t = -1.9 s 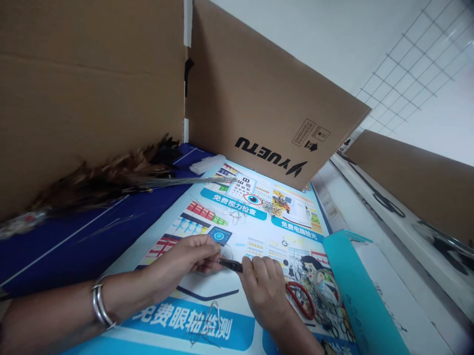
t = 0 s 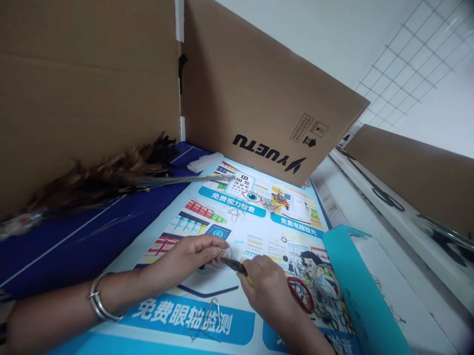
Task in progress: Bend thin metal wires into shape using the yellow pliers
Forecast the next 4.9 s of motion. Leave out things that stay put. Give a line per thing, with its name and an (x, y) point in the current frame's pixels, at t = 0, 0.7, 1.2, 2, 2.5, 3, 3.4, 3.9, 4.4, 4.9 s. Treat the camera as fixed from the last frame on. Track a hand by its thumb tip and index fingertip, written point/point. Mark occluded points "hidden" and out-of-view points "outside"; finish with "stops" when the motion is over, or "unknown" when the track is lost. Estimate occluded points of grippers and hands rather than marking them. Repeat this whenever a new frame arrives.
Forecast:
left hand: (223, 248)/(229, 249) (224, 255)/(230, 255) (225, 241)/(223, 248) (224, 252)/(216, 261) (222, 256)/(214, 266) (222, 257)/(213, 267) (222, 256)/(214, 267) (221, 256)/(214, 268) (223, 247)/(216, 261) (224, 248)/(215, 259)
right hand: (242, 274)/(244, 271) (243, 279)/(247, 284) (242, 267)/(243, 262) (245, 269)/(243, 258) (245, 271)/(240, 262) stops

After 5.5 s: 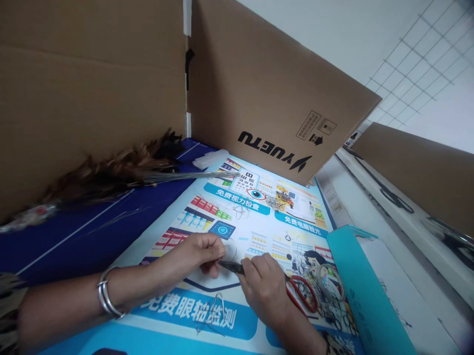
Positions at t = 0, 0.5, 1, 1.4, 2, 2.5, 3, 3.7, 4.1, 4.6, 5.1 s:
yellow-handled pliers: (239, 269) (237, 272) (239, 275) (237, 281) (238, 271) (240, 271) (240, 270) (239, 271) (243, 271) (242, 269) (247, 257)
thin metal wire loop: (224, 255) (223, 258) (224, 263) (221, 273) (205, 242) (202, 245) (202, 246) (202, 246) (202, 246) (202, 246) hidden
thin metal wire loop: hidden hidden hidden hidden hidden hidden hidden (213, 303) (215, 280) (227, 276) (235, 265)
left hand: (231, 247)/(221, 258) (228, 253)/(221, 265) (225, 259)/(219, 272) (215, 274)/(218, 280) (201, 235)/(205, 234) (204, 238)/(209, 240) (202, 322)/(226, 288) (211, 297)/(205, 308) (216, 277)/(212, 290) (227, 274)/(221, 284) (242, 265)/(238, 261)
right hand: (241, 272)/(243, 262) (238, 275)/(241, 270) (237, 281)/(240, 280) (231, 288)/(235, 287) (235, 276)/(236, 270) (236, 277)/(236, 270) (234, 275)/(236, 266) (233, 276)/(235, 269) (234, 276)/(236, 268) (232, 275)/(234, 280) (239, 265)/(244, 270)

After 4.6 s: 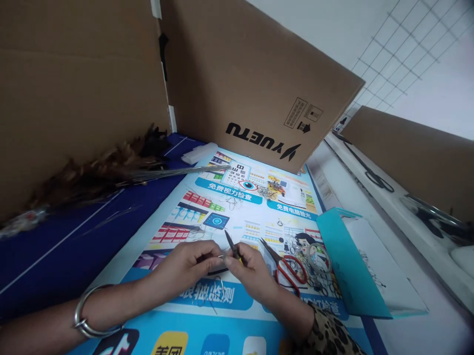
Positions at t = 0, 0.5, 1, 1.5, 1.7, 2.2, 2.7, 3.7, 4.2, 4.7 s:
yellow-handled pliers: (236, 252) (239, 241) (241, 234) (239, 233) (238, 235) (236, 237) (236, 238) (238, 248) (238, 249) (237, 242)
thin metal wire loop: (222, 259) (229, 249) (221, 235) (217, 235) stops
left hand: (222, 257)/(217, 266) (235, 248)/(231, 246) (221, 214)/(219, 221) (219, 212)/(214, 222) (220, 214)/(215, 224) (221, 220)/(215, 227) (222, 219)/(215, 228) (218, 231)/(217, 237) (219, 233)/(218, 239) (216, 222)/(214, 229)
right hand: (226, 258)/(229, 262) (232, 249)/(238, 253) (239, 238)/(239, 235) (239, 236)/(241, 230) (238, 237)/(240, 230) (241, 239)/(238, 232) (242, 240)/(238, 233) (235, 252)/(240, 257) (236, 253)/(243, 260) (235, 246)/(235, 244)

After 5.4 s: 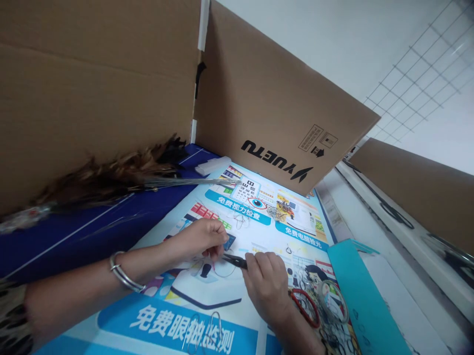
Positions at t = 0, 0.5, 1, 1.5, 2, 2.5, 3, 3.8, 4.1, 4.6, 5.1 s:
yellow-handled pliers: (243, 263) (241, 264) (240, 265) (240, 267) (240, 270) (243, 274) (242, 275) (243, 264) stops
thin metal wire loop: (222, 261) (222, 261) (222, 261) (223, 258) (224, 260) (224, 266) (224, 266) (204, 255) stops
left hand: (232, 238)/(224, 243) (232, 242)/(224, 247) (231, 243)/(224, 248) (233, 243)/(225, 249) (228, 248)/(225, 253) (225, 258)/(223, 263) (222, 257)/(222, 263) (214, 243)/(215, 247) (212, 313)/(230, 296) (213, 321)/(225, 320) (208, 320)/(225, 322)
right hand: (246, 267)/(246, 256) (248, 267)/(245, 256) (248, 268)/(244, 258) (242, 268)/(243, 260) (238, 273)/(241, 273) (238, 280)/(243, 284) (234, 283)/(238, 283) (238, 270)/(240, 269) stops

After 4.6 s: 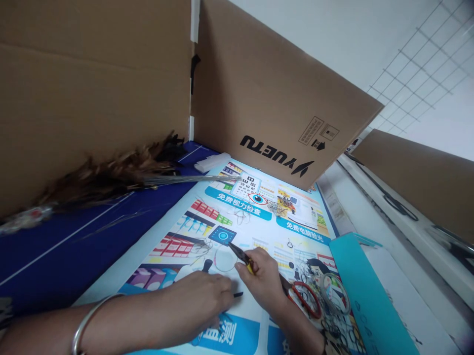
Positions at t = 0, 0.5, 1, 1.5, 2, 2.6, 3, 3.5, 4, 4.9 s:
thin metal wire loop: hidden hidden hidden (219, 274) (213, 289) (209, 313) (214, 296) (209, 287) (215, 275) (224, 257)
left hand: (215, 315)/(227, 314) (210, 313)/(227, 315) (226, 292)/(227, 306) (225, 265)/(223, 268) (216, 288)/(214, 287) (202, 316)/(215, 335) (211, 292)/(221, 306) (213, 286)/(212, 290) unknown

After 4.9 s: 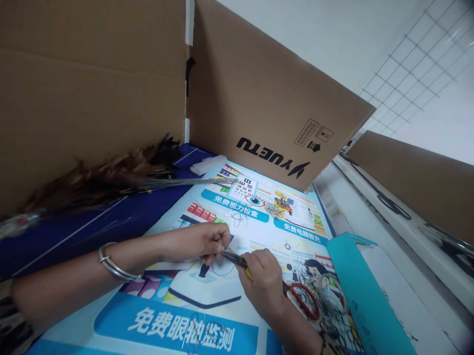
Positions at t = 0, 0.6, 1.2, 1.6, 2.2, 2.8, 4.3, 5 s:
thin metal wire loop: (221, 260) (228, 255) (228, 254) (224, 260) stops
left hand: (227, 249)/(225, 248) (234, 243)/(234, 255) (235, 246)/(233, 257) (229, 237)/(226, 248) (232, 238)/(224, 244) (232, 238)/(223, 247) (231, 239)/(223, 248) (234, 239)/(223, 251)
right hand: (241, 264)/(242, 259) (246, 259)/(250, 253) (245, 260)/(249, 255) (241, 262)/(247, 256) (244, 263)/(249, 253) (248, 263)/(249, 255) (251, 264)/(247, 255) (242, 270)/(244, 268)

